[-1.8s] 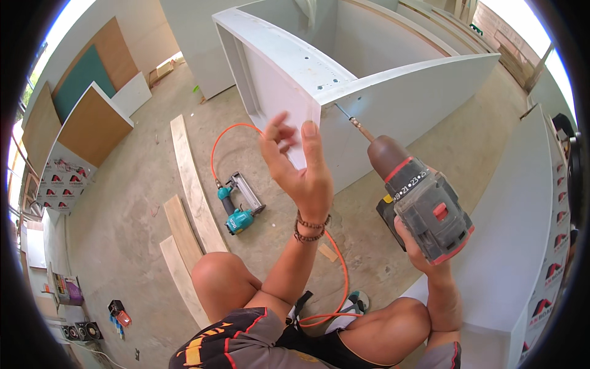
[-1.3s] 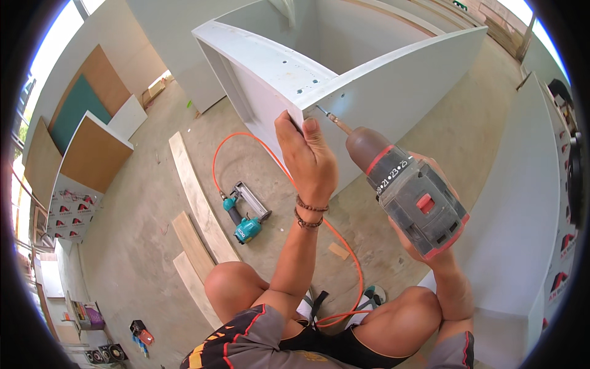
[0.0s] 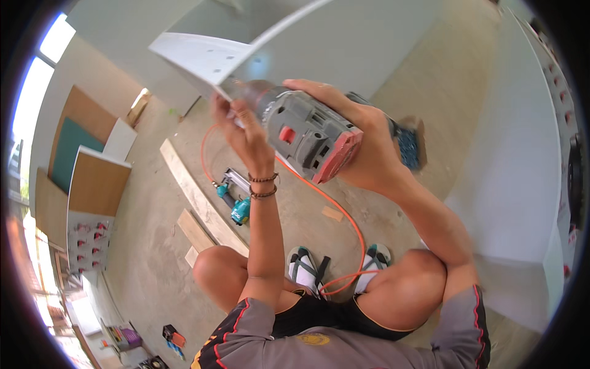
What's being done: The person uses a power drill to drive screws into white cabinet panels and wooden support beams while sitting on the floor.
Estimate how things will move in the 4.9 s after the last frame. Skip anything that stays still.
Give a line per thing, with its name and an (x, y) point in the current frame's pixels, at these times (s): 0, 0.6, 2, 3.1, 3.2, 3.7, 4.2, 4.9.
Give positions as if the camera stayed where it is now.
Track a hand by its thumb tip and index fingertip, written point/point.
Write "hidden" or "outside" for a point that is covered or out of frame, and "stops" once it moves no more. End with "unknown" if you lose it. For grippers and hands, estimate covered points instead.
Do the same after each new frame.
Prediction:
gray and red cordless drill: (300, 129) (402, 223) (373, 207) (349, 203) (348, 203) (343, 200) stops
blue screw: (229, 79) (245, 77) stops
left hand: (234, 113)/(224, 101) (405, 149)/(403, 148) (323, 198)/(322, 193) (317, 180)/(319, 183) (317, 180)/(320, 183) (316, 177)/(322, 182) (315, 176)/(321, 180) (304, 176)/(297, 176)
right hand: (314, 151)/(301, 94) (386, 232)/(388, 225) (362, 220)/(363, 214) (340, 215)/(340, 207) (339, 214)/(339, 205) (334, 211)/(332, 206) (333, 213)/(329, 203) (328, 212)/(327, 202)

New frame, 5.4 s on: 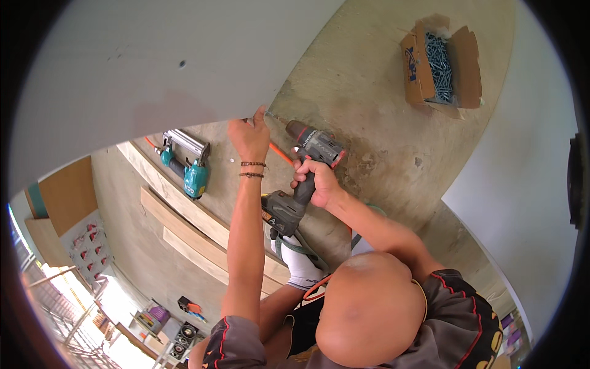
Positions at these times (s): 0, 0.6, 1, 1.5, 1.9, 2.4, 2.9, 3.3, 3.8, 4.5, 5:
gray and red cordless drill: (317, 146) (314, 141) (315, 135) (314, 130) (313, 130) (303, 129) (361, 160) (376, 158) (400, 163) (443, 183) (496, 84)
left hand: (262, 107)/(248, 105) (261, 107)/(244, 105) (261, 107)/(244, 104) (261, 106)/(244, 105) (262, 105)/(244, 104) (252, 110)/(234, 109) (450, 75)/(446, 67) (436, 77)/(432, 68) (438, 70)/(439, 58) (394, 51)/(384, 66) (408, 69)/(388, 75)
right hand: (300, 170)/(294, 153) (296, 167)/(292, 152) (296, 160)/(294, 149) (298, 156)/(297, 145) (296, 156)/(295, 146) (285, 152)/(282, 145) (335, 177)/(335, 170) (358, 180)/(350, 168) (379, 185)/(372, 170) (422, 201)/(424, 182) (473, 84)/(501, 99)

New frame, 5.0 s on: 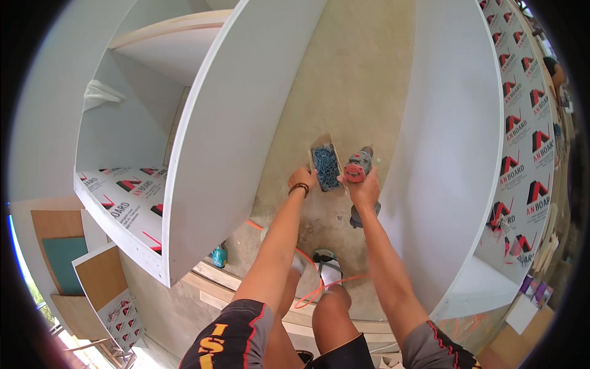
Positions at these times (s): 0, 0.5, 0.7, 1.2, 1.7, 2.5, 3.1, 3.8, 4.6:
gray and red cordless drill: (360, 166) (348, 162) (347, 149) (381, 49) (404, 34) (371, 66) (349, 77) (343, 72) (357, 69)
cardboard box of blue screws: (325, 165) (322, 173) (318, 160) (360, 59) (373, 33) stops
left hand: (316, 170)/(308, 175) (314, 180)/(309, 187) (309, 171)/(303, 179) (352, 67)/(346, 74) (362, 34)/(360, 42) (276, 34)/(289, 35) (272, 43)/(287, 49) (265, 42)/(285, 48) (279, 38)/(297, 43)
right hand: (341, 178)/(367, 171) (341, 170)/(352, 161) (339, 157)/(351, 147) (378, 55)/(387, 49) (394, 42)/(403, 37) (348, 84)/(351, 67) (329, 97)/(329, 76) (324, 93)/(323, 71) (333, 92)/(339, 80)

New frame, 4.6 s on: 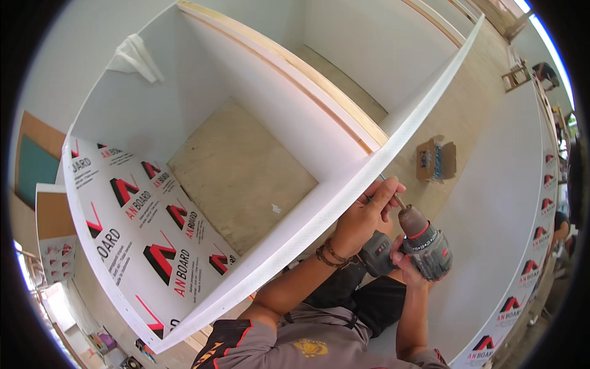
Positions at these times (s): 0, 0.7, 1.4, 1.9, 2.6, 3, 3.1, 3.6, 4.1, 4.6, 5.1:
gray and red cordless drill: (425, 245) (424, 245) (418, 236) (410, 232) (412, 245) (415, 247) (415, 250) (413, 243) (407, 232) (406, 221) (445, 192)
blue screw: (383, 179) (373, 169) (352, 163) (373, 172) (382, 173) (384, 166) (384, 166) (372, 169) (358, 168) (348, 162) outside
left hand: (391, 182)/(400, 193) (378, 176)/(391, 186) (372, 171)/(382, 173) (279, 274)/(291, 271) (374, 61)/(359, 82) (386, 55)/(374, 75) (371, 52)/(366, 71) (365, 50)/(358, 68) (373, 49)/(361, 67) (364, 48)/(354, 66) (367, 286)/(349, 304)
right hand: (393, 256)/(403, 240) (394, 254)/(407, 229) (393, 244)/(410, 218) (388, 245)/(397, 215) (386, 254)/(399, 224) (392, 255)/(401, 225) (392, 254)/(398, 227) (387, 254)/(398, 218) (384, 238)/(396, 202) (396, 233)/(401, 194) (424, 209)/(433, 190)

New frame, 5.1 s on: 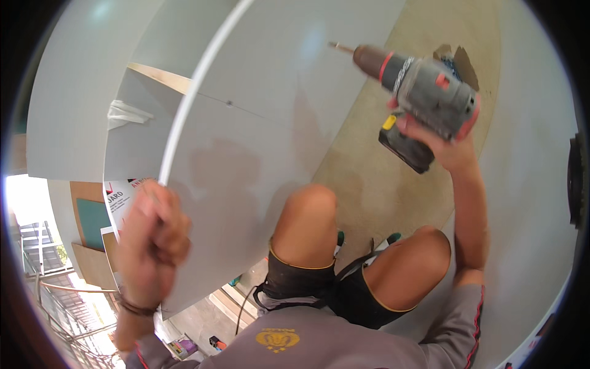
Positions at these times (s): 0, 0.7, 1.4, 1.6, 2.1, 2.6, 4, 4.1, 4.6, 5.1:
gray and red cordless drill: (426, 92) (394, 163) (392, 161) (392, 161) (393, 159) (390, 159) (388, 157) stops
blue screw: hidden (345, 135) (348, 131) (348, 131) (350, 127) (350, 129) (355, 128) stops
left hand: (147, 194)/(159, 217) (350, 132)/(353, 139) (356, 129)/(357, 136) (355, 128)/(355, 136) (358, 125)/(359, 132) (355, 130)/(361, 134) (136, 140)/(119, 155) (133, 108)/(114, 145) (110, 137)/(118, 168) (93, 153)/(111, 191)
right hand: (404, 126)/(405, 95) (381, 178)/(382, 170) (379, 176)/(379, 166) (380, 176)/(378, 167) (379, 174)/(378, 165) (378, 174)/(376, 166) stops

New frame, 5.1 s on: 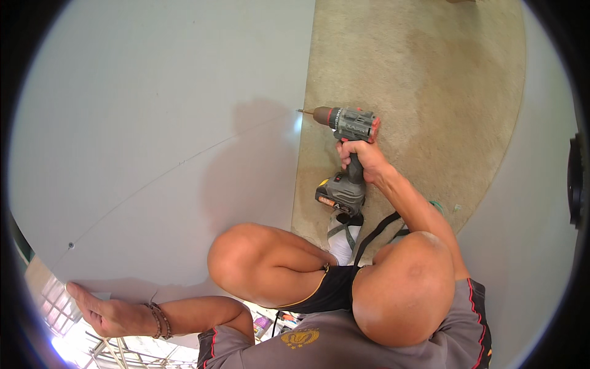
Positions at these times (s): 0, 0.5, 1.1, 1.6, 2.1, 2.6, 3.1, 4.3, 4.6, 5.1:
gray and red cordless drill: (350, 123) (349, 122) (358, 116) (362, 127) (367, 139) (372, 155) (368, 147) (371, 145) (363, 142) (354, 150)
blue screw: hidden hidden hidden hidden hidden (285, 119) (275, 119) (267, 124) (274, 120) (267, 126)
left hand: (70, 286)/(94, 293) (68, 281)/(72, 271) (277, 196)/(293, 180) (341, 121)/(351, 113) (335, 108)/(344, 104) (289, 123)/(304, 117) (280, 123)/(296, 110) (271, 127)/(285, 118) (279, 149)/(299, 147) (89, 221)/(88, 224)
right hand: (344, 154)/(343, 148) (339, 148)/(337, 139) (349, 145)/(340, 135) (428, 162)/(429, 149) (391, 173)/(394, 152) (354, 179)/(354, 163) (349, 174)/(349, 157) (357, 175)/(356, 156) (352, 173)/(347, 154) (349, 179)/(346, 145)

